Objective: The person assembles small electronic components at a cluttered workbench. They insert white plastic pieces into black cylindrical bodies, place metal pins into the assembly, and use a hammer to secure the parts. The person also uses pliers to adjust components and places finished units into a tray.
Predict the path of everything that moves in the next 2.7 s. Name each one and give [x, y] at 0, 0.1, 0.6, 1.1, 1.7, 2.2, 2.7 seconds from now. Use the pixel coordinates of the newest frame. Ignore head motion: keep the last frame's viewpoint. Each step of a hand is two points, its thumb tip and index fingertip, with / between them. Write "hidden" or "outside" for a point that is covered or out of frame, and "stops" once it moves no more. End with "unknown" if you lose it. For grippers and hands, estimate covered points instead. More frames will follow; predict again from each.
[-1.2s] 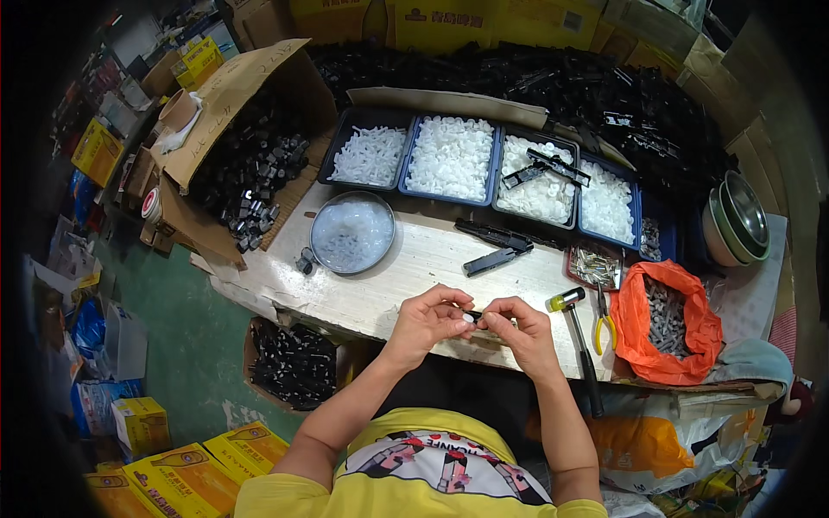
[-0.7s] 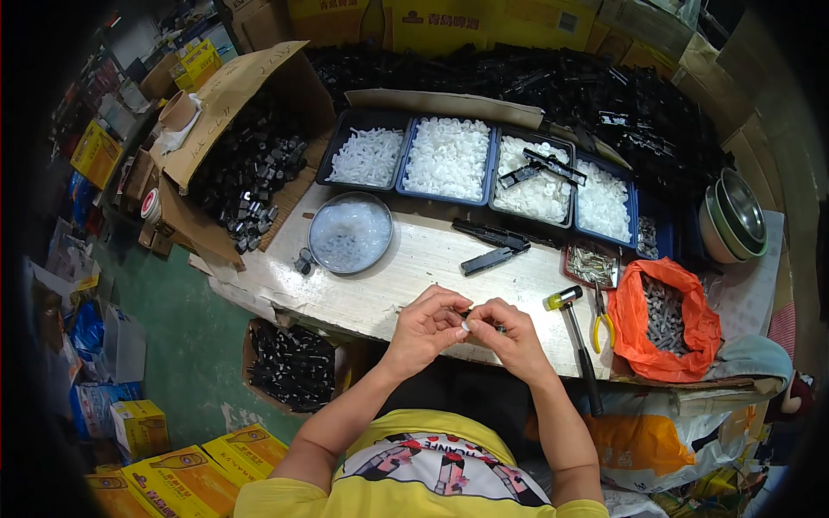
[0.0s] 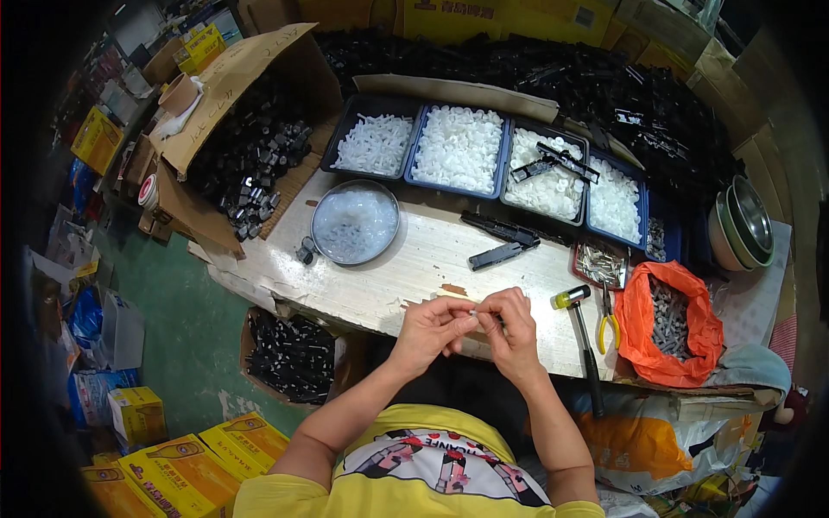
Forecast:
small white plastic piece: hidden hidden hidden hidden hidden [532, 280] [486, 328]
thin metal pin: hidden hidden hidden hidden hidden [569, 282] [491, 321]
long black part with metal channel: [569, 162] [569, 162] [569, 162] [569, 162] [569, 184] [557, 203] [557, 203]
left hand: [469, 322]/[472, 306] [464, 315]/[466, 297] [454, 310]/[463, 293] [477, 291]/[476, 277] [539, 190]/[534, 186] [521, 268]/[527, 263] [479, 329]/[483, 322]
right hand: [479, 315]/[481, 312] [481, 313]/[484, 311] [476, 313]/[473, 308] [557, 283]/[560, 280] [590, 269]/[592, 267] [572, 279]/[568, 278] [497, 311]/[491, 313]

